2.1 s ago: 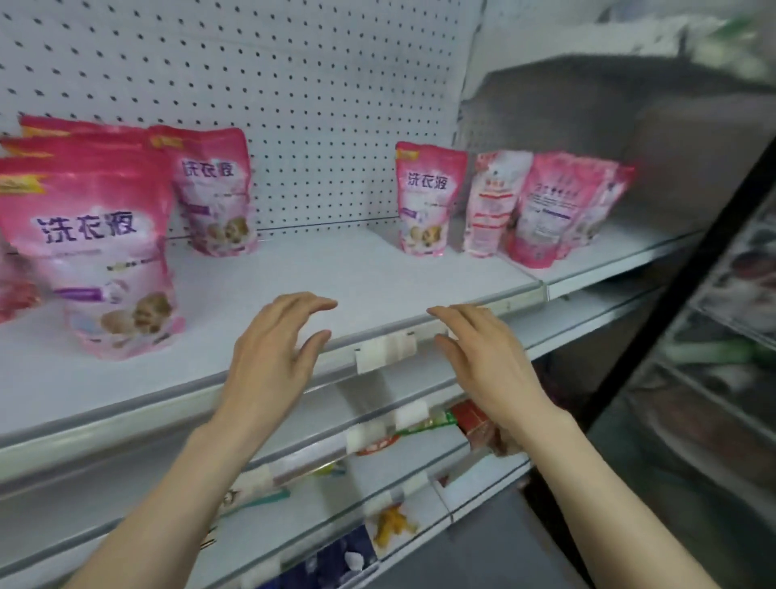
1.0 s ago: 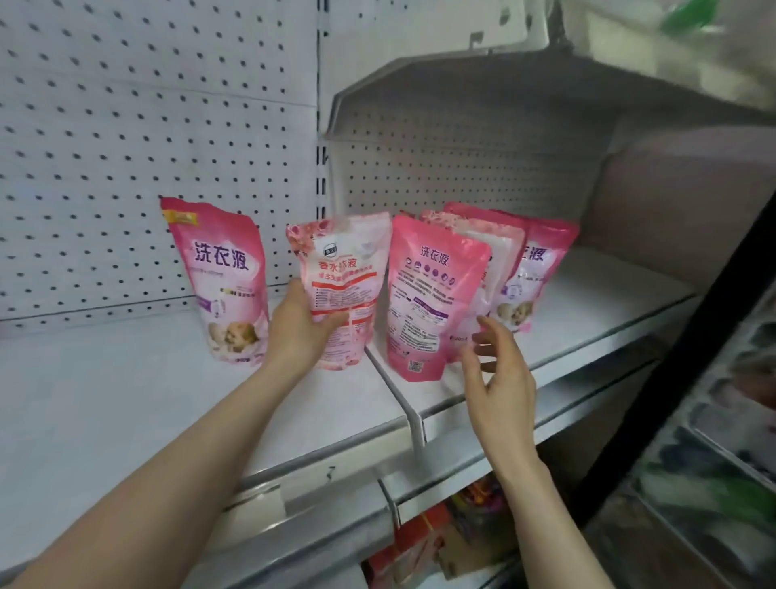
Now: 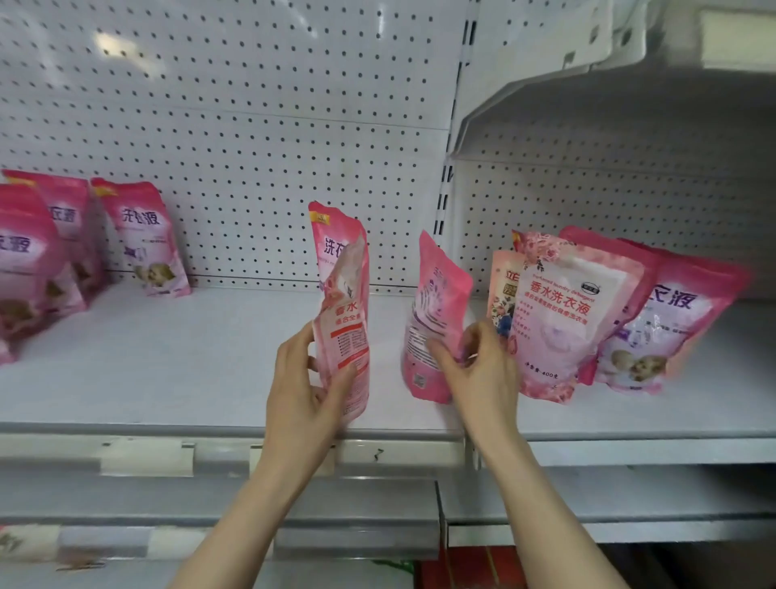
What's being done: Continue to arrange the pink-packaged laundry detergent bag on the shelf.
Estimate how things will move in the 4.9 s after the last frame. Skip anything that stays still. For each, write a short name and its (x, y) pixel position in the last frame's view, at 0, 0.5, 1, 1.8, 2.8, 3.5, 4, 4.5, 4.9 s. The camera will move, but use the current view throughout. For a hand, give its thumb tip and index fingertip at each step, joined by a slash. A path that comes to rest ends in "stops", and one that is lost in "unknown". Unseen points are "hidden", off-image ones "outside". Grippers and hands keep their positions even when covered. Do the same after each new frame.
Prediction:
pale pink floral detergent pouch: (344, 330) (340, 338) (324, 330) (80, 401) outside outside outside outside outside
hot pink detergent pouch: (436, 318) (414, 336) (434, 331) (330, 342) (118, 257) (121, 242) stops
left hand: (352, 362)/(325, 322) (332, 311)/(339, 295) (325, 325)/(310, 312) (95, 403)/(77, 389) outside outside outside outside outside
right hand: (428, 341)/(459, 345) (414, 326)/(425, 291) (414, 340)/(441, 317) (307, 355)/(329, 327) (105, 261)/(124, 248) (64, 166)/(95, 147) outside outside outside

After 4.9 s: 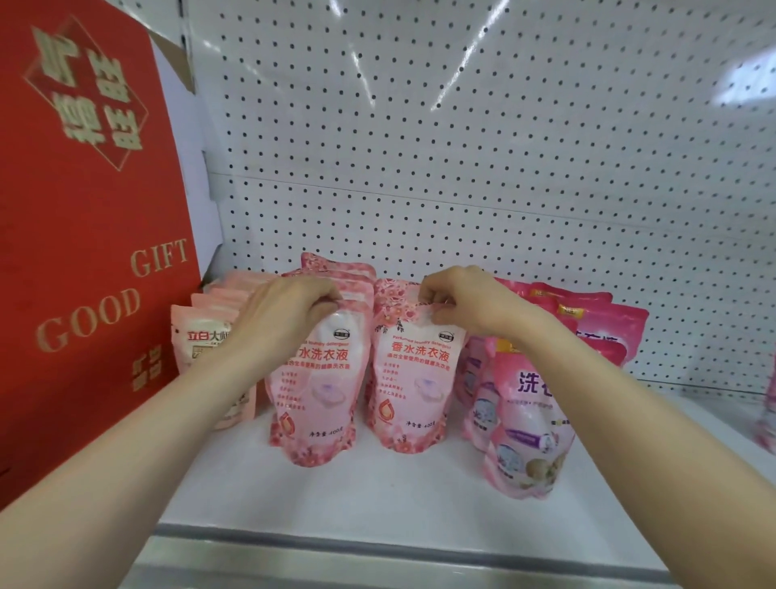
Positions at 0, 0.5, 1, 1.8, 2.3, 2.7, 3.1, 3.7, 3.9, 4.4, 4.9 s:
hot pink detergent pouch: (769, 410) (769, 410) (769, 410) (769, 410) outside outside outside outside outside outside (530, 556)
pale pink floral detergent pouch: outside outside outside outside outside outside outside outside outside outside (675, 522)
left hand: (339, 302)/(341, 308) (363, 329)/(373, 311) (627, 542)/(632, 516) outside outside outside outside outside outside outside outside/(517, 528)
right hand: (441, 314)/(425, 307) (463, 335)/(454, 307) outside/(710, 555) outside outside outside outside outside outside outside (668, 519)/(653, 480)

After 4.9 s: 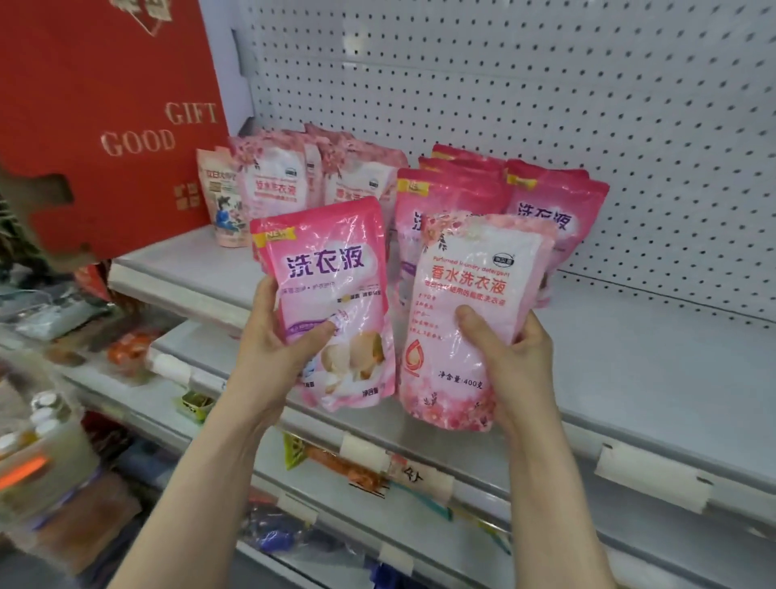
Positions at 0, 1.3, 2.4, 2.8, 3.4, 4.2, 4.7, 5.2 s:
hot pink detergent pouch: (330, 304) (205, 229) (571, 265) (542, 255) (541, 259) (549, 258) stops
pale pink floral detergent pouch: (470, 322) (328, 225) (328, 218) stops
left hand: (334, 330)/(305, 268) (199, 248)/(189, 198) (473, 197)/(486, 162) (474, 188)/(476, 175) (470, 190)/(473, 177) (543, 289)/(566, 269) outside outside
right hand: (459, 315)/(474, 295) (339, 215)/(371, 197) (598, 185)/(591, 188) (557, 186)/(554, 189) (562, 192)/(562, 194) (637, 335)/(645, 309) outside outside

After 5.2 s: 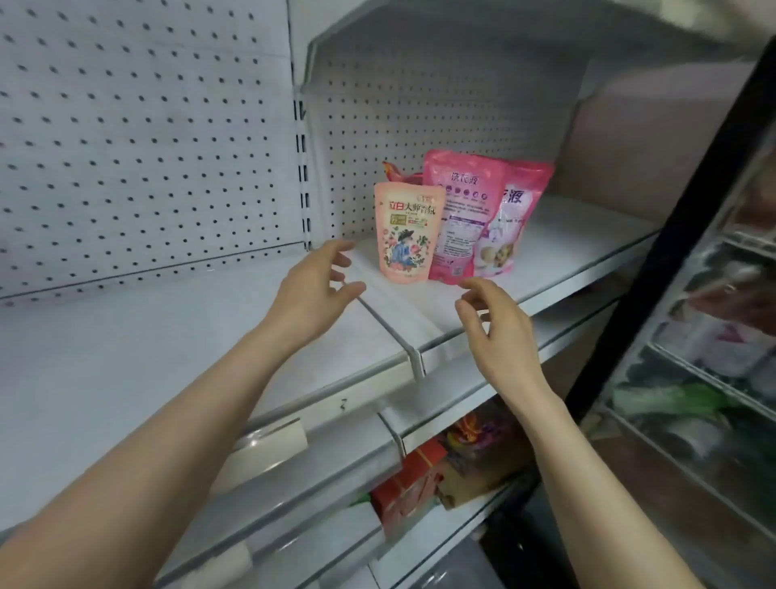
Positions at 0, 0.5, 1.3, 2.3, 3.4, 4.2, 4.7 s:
small peach illustrated detergent pouch: (407, 232) (402, 236) (430, 248) (331, 499) hidden hidden hidden
small peach illustrated detergent pouch: hidden hidden (546, 236) (432, 415) hidden hidden hidden
left hand: (361, 283)/(351, 244) (392, 247)/(390, 236) (421, 258)/(420, 245) (326, 527)/(307, 500) unknown
right hand: (463, 302)/(459, 283) (508, 240)/(527, 220) (542, 232)/(553, 229) (428, 403)/(424, 382) unknown

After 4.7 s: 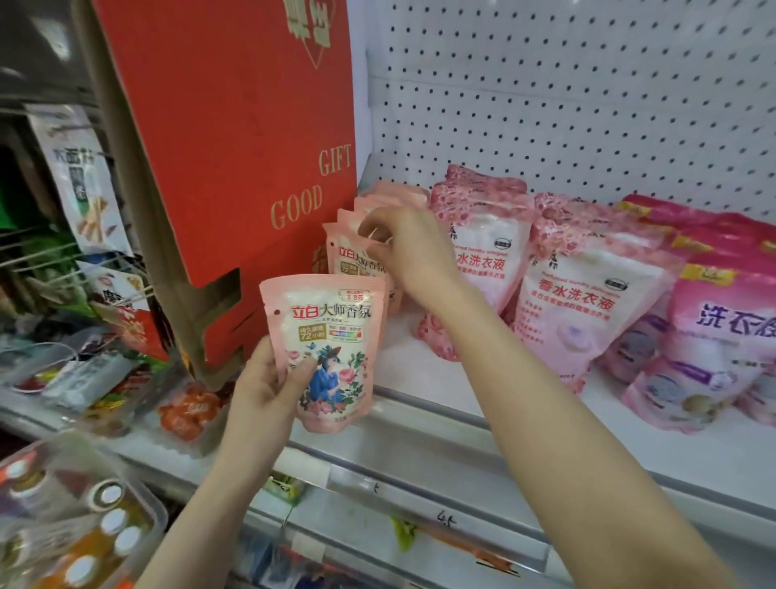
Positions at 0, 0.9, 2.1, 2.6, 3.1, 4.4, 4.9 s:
pale pink floral detergent pouch: (588, 228) (588, 228) (588, 228) (591, 248) (585, 242) hidden (608, 231)
small peach illustrated detergent pouch: (325, 351) (347, 308) (347, 318) stops
small peach illustrated detergent pouch: (359, 261) (390, 247) (390, 247) (390, 247) (390, 247) (390, 247) (374, 251)
left hand: (312, 360)/(311, 332) (319, 300)/(311, 261) (495, 191)/(494, 197) (488, 215)/(467, 197) (508, 188)/(510, 186) (392, 264)/(389, 250) (382, 236)/(386, 243)
right hand: (373, 245)/(363, 229) (395, 228)/(383, 220) (561, 200)/(558, 198) (578, 230)/(619, 217) (566, 215)/(570, 212) (498, 218)/(495, 187) (470, 231)/(483, 237)

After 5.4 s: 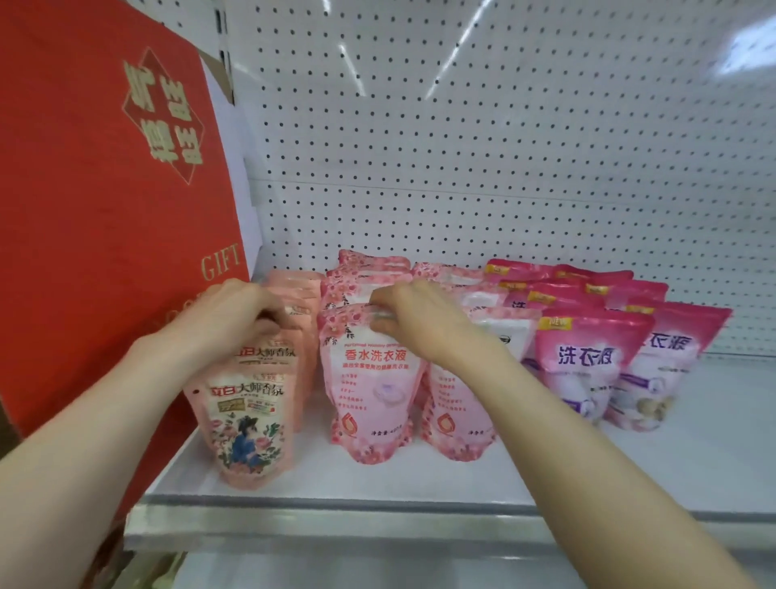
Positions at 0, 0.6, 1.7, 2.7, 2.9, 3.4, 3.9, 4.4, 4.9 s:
hot pink detergent pouch: (628, 294) (628, 294) (622, 299) (607, 290) (607, 290) (607, 290) (607, 290) (607, 290) hidden
hot pink detergent pouch: (664, 362) (664, 362) (664, 362) (630, 352) (634, 354) (636, 357) (640, 360) (650, 363) (650, 363)
left hand: (277, 329)/(289, 329) (537, 274)/(545, 269) (559, 280)/(555, 280) (544, 307)/(551, 302) (544, 307)/(550, 299) (541, 306)/(546, 292) (615, 326)/(600, 325) (734, 360)/(742, 335) outside
right hand: (371, 315)/(374, 313) (712, 295)/(690, 280) (620, 278)/(609, 274) (645, 323)/(661, 319) (649, 324)/(674, 317) (663, 324)/(670, 316) (671, 326)/(691, 321) outside outside

